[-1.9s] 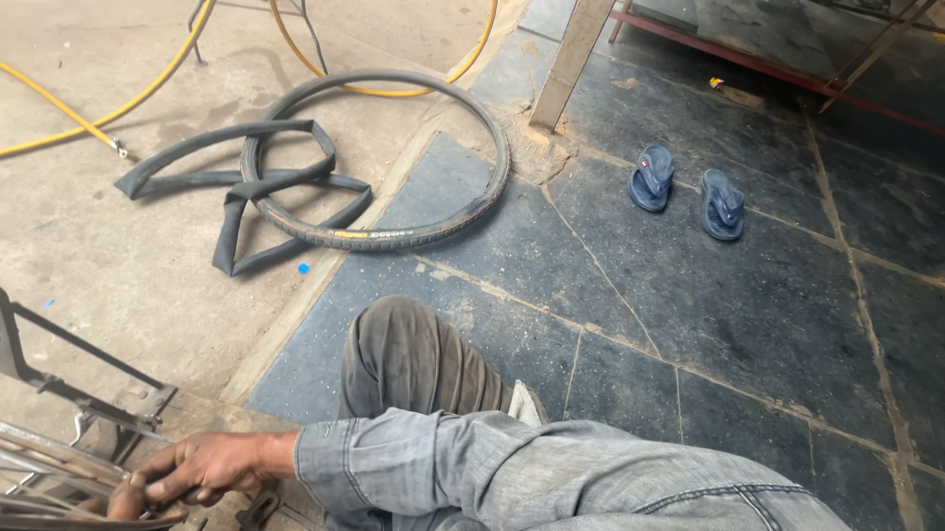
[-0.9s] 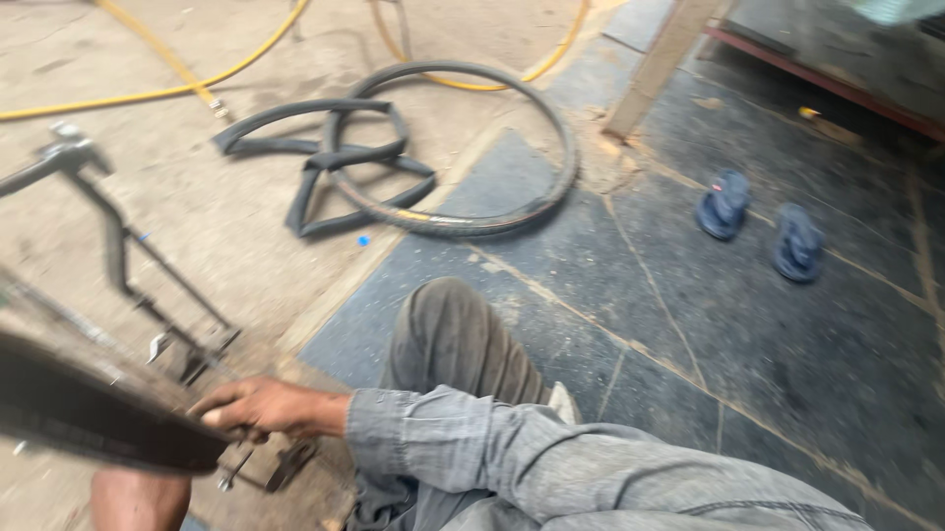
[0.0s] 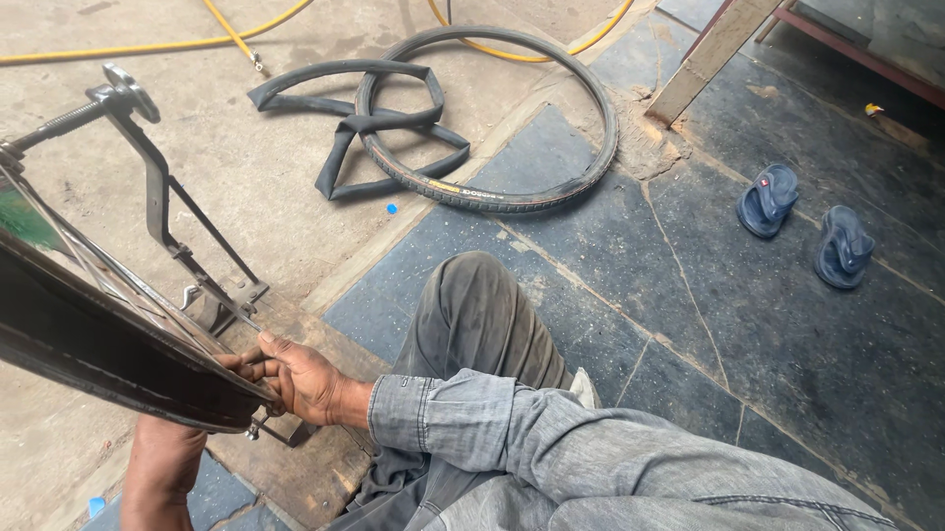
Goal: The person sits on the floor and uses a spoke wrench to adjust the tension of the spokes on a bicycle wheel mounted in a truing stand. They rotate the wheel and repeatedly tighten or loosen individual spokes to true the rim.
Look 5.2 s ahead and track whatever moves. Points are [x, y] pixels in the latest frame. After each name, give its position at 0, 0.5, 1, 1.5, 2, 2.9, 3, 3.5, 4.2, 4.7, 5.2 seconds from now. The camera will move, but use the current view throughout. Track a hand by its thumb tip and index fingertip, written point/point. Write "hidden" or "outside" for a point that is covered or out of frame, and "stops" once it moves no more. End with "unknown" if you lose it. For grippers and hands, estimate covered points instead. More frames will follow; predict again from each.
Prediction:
spoked bicycle wheel rim: [96, 310] [90, 309] [69, 301] [42, 270] [39, 241] [98, 244] [128, 241] [168, 238] [287, 279] [292, 286] [258, 242]
round metal spoke wrench: hidden hidden hidden hidden hidden hidden hidden [274, 346] [247, 385] [257, 383] [232, 403]
left hand: [228, 382]/[233, 361] [231, 381]/[244, 359] [233, 391]/[248, 373] [237, 389]/[251, 369] [243, 381]/[243, 384] [209, 376]/[216, 378] [222, 373]/[224, 379] [202, 370]/[189, 342] [210, 342]/[207, 322] [221, 340]/[205, 310] [199, 365]/[198, 340]
right hand: [271, 331]/[246, 363] [267, 330]/[246, 364] [266, 335]/[239, 365] [273, 326]/[243, 364] [275, 327]/[251, 366] [254, 389]/[242, 370] [255, 384]/[246, 372] [265, 348]/[267, 344] [232, 390]/[231, 373] [255, 381]/[239, 375] [232, 418]/[229, 398]

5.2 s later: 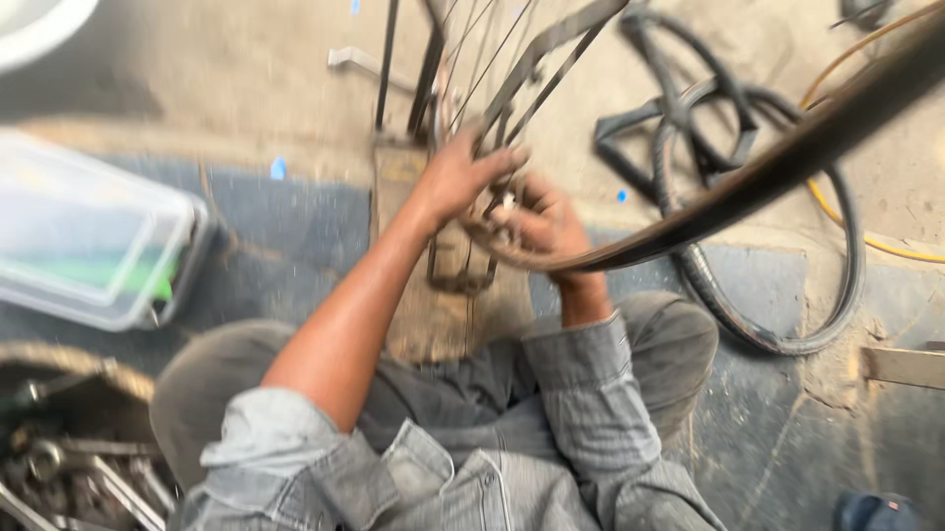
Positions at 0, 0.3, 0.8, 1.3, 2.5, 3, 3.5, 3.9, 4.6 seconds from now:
spoked bicycle wheel rim: [664, 133] [606, 42] outside outside [634, 75] [643, 103] [620, 158] [635, 16] outside
round metal spoke wrench: [503, 202] [495, 205] [504, 208] [527, 209] [527, 191] [522, 190] [513, 191] hidden hidden
left hand: [521, 155]/[503, 131] [516, 150]/[483, 123] [513, 176]/[513, 165] [538, 199]/[552, 180] [537, 201]/[519, 180] [519, 146]/[482, 123] [519, 142]/[491, 141] [512, 149]/[495, 129] [517, 141]/[496, 120]
right hand: [502, 213]/[496, 195] [498, 205]/[484, 188] [502, 205]/[486, 185] [556, 209]/[519, 161] [547, 214]/[518, 155] [528, 187]/[513, 173] [519, 188]/[516, 173] [495, 179]/[487, 168] [470, 186]/[462, 176]

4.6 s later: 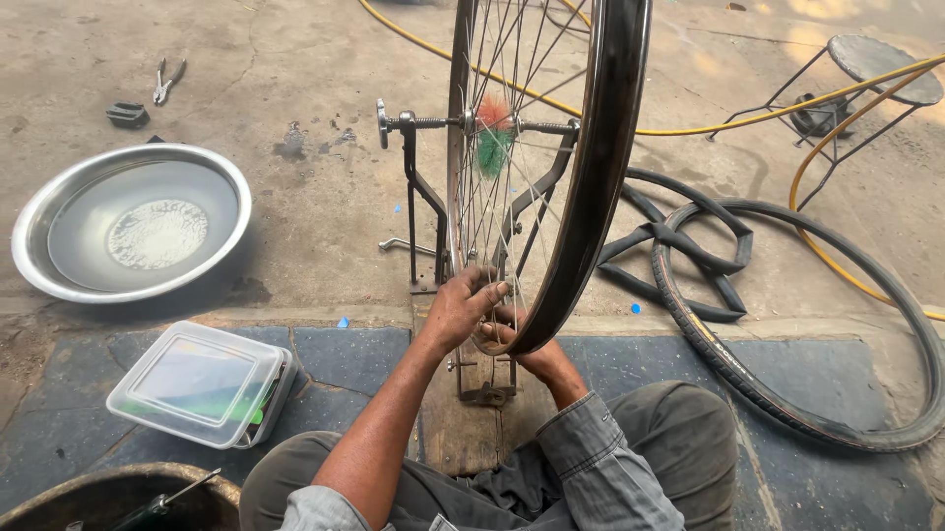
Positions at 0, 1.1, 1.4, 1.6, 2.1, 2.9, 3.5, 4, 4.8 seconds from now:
spoked bicycle wheel rim: [534, 148] [538, 192] [537, 193] [539, 189] [548, 190] [558, 195] [549, 167] [551, 166] [466, 198]
round metal spoke wrench: hidden hidden hidden hidden [501, 324] [490, 329] [515, 310] [504, 322] hidden
left hand: [502, 285]/[491, 273] [503, 295]/[485, 271] [504, 297]/[486, 273] [503, 297]/[486, 274] [506, 300]/[490, 276] [505, 300]/[495, 289] [509, 298]/[499, 283] [513, 301]/[490, 276] [483, 305]/[481, 297]
right hand: [481, 325]/[477, 319] [493, 315]/[487, 306] [490, 318]/[491, 303] [494, 318]/[491, 309] [494, 315]/[492, 301] [490, 325]/[487, 311] [513, 300]/[507, 292] [501, 310]/[499, 291] [486, 311]/[485, 297]

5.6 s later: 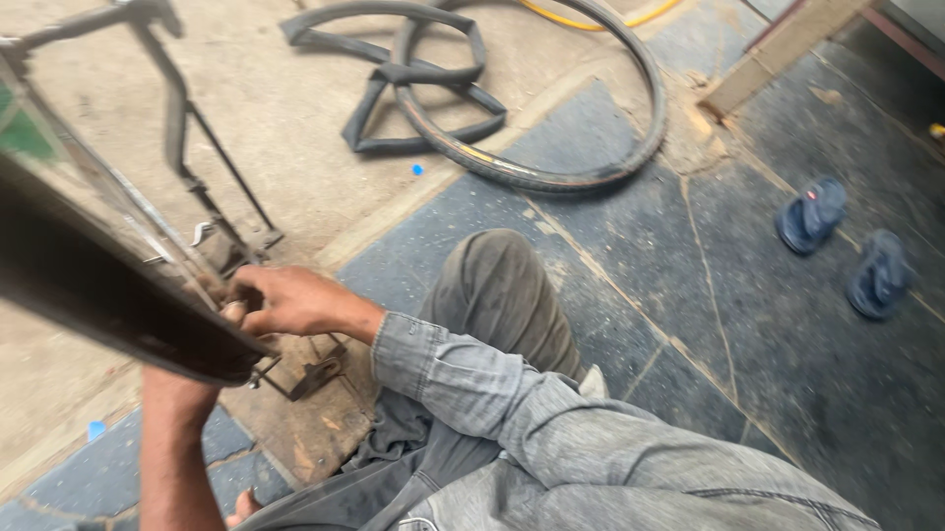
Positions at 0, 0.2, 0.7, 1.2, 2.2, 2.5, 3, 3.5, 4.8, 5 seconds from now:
spoked bicycle wheel rim: [96, 243] [63, 212] [39, 184] [107, 162] [257, 162] [257, 158] [251, 156] [300, 180] [319, 170] [322, 173]
left hand: [242, 311]/[226, 301] [241, 315]/[231, 309] [235, 311]/[235, 314] [246, 300]/[220, 280] [232, 287]/[194, 261] [215, 281]/[217, 263] [235, 285]/[211, 252] [227, 269]/[217, 262] stops
right hand: [240, 331]/[233, 297] [235, 330]/[238, 298] [240, 334]/[226, 294] [235, 322]/[238, 307] [259, 282]/[257, 281] [257, 274]/[267, 281] [258, 287]/[266, 282] [242, 285]/[237, 280] [239, 330]/[254, 308] [244, 324]/[251, 314]

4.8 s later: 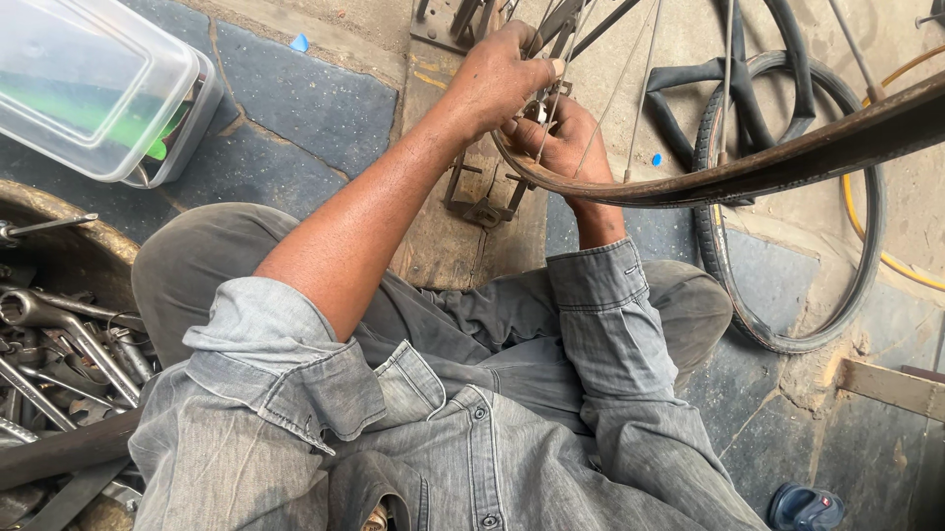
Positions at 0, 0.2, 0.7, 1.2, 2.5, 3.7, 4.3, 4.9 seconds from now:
spoked bicycle wheel rim: [709, 103] [706, 107] [704, 111] [643, 44] outside outside outside outside
round metal spoke wrench: [540, 112] [533, 113] [533, 106] hidden [540, 169] hidden hidden hidden
left hand: [547, 69]/[534, 45] [544, 67]/[533, 49] [537, 73]/[525, 44] [564, 53]/[551, 48] [533, 71]/[526, 31] [518, 84]/[517, 80] [546, 59]/[520, 39] [588, 55]/outside
right hand: [513, 123]/[521, 118] [513, 122]/[514, 119] [514, 113]/[509, 114] [529, 104]/[529, 87] [535, 161]/[529, 152] [530, 159]/[520, 157] [528, 162]/[517, 161] [525, 167]/[515, 166]

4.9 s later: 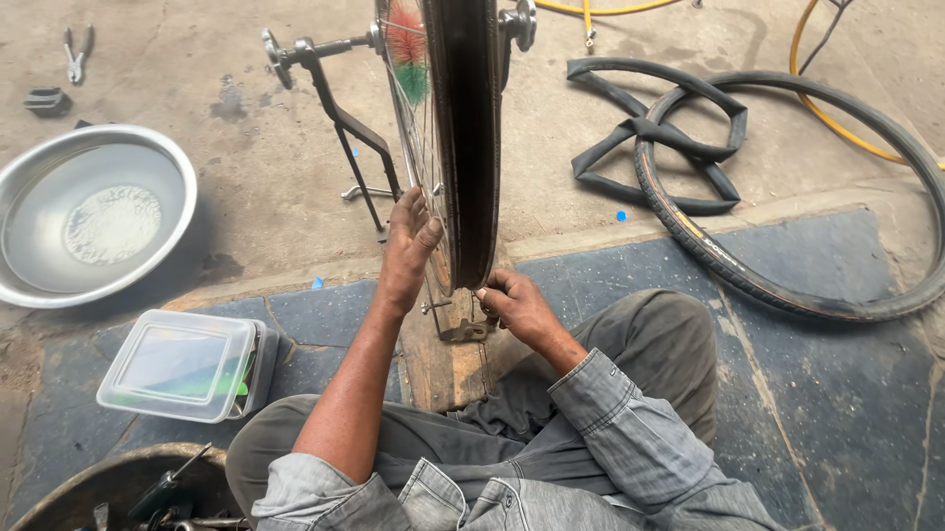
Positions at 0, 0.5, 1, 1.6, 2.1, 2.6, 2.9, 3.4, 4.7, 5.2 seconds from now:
spoked bicycle wheel rim: [446, 118] [444, 115] [492, 95] [492, 92] [487, 80] [499, 97] [463, 116] [441, 122] [377, 111] [379, 154]
left hand: [438, 222]/[413, 189] [445, 231]/[415, 192] [450, 227]/[430, 194] [456, 237]/[436, 194] [473, 241]/[428, 194] [443, 236]/[397, 203] [427, 229]/[388, 202] [417, 230]/[384, 202] [412, 224]/[423, 233] [427, 241]/[413, 210]

